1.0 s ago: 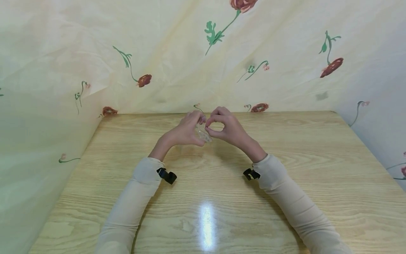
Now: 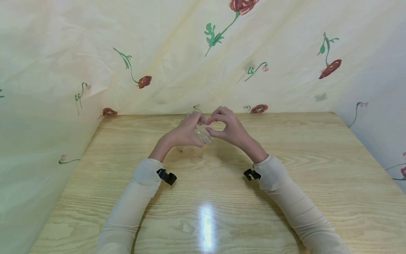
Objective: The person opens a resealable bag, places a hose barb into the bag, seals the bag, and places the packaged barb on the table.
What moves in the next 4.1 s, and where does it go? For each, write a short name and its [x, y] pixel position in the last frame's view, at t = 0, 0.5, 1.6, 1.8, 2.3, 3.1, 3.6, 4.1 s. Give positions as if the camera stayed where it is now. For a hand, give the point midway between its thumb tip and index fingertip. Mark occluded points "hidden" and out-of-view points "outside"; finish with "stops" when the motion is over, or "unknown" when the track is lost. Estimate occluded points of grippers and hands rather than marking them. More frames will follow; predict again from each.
right hand: [214, 127] [215, 126] [217, 134] [217, 138] [216, 141] stops

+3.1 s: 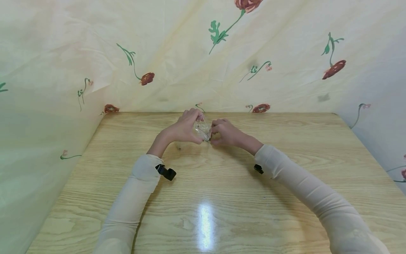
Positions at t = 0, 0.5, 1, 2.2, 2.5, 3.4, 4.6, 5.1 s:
small metal hose barb: [210, 140] [210, 140] [210, 141] [217, 136] [218, 130] [215, 120] [210, 122] [208, 125]
right hand: [218, 141] [218, 141] [218, 142] [225, 136] [225, 130] [222, 121] [217, 123] [215, 125]

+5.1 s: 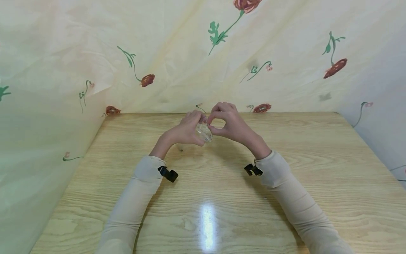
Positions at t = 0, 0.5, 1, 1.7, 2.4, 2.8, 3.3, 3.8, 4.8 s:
right hand: [216, 126] [214, 126] [214, 126] [217, 124] [221, 125] [223, 131] [223, 137] [220, 137] [220, 138]

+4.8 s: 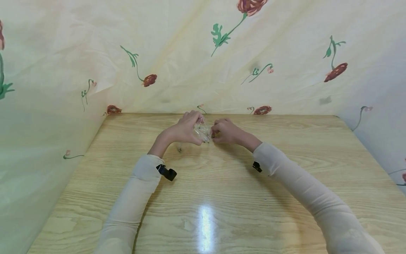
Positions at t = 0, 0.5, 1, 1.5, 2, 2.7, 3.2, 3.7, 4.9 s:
small metal hose barb: [213, 138] [215, 139] [217, 140] [218, 138] [219, 133] [220, 121] [216, 115] [212, 120] hidden
right hand: [221, 139] [224, 141] [226, 142] [226, 139] [227, 132] [226, 122] [223, 117] [219, 122] [214, 126]

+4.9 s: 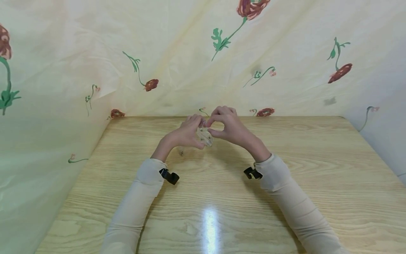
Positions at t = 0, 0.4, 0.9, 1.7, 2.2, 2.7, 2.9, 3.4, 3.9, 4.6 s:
right hand: [215, 129] [215, 129] [218, 128] [223, 134] [224, 140] [222, 143] [221, 143] [220, 141] [220, 143] [223, 146]

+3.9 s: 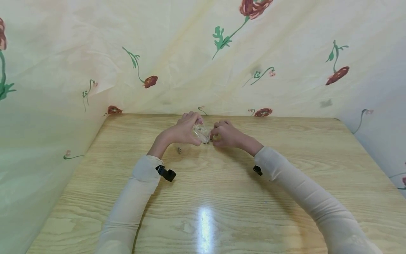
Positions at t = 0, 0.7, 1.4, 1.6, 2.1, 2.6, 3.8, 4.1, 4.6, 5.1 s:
small metal hose barb: [211, 140] [212, 142] [215, 145] [215, 145] [215, 144] [214, 142] [215, 126] [215, 126] [212, 127] [210, 129]
right hand: [219, 142] [221, 145] [223, 147] [224, 148] [224, 146] [223, 142] [221, 127] [222, 127] [219, 127] [217, 130]

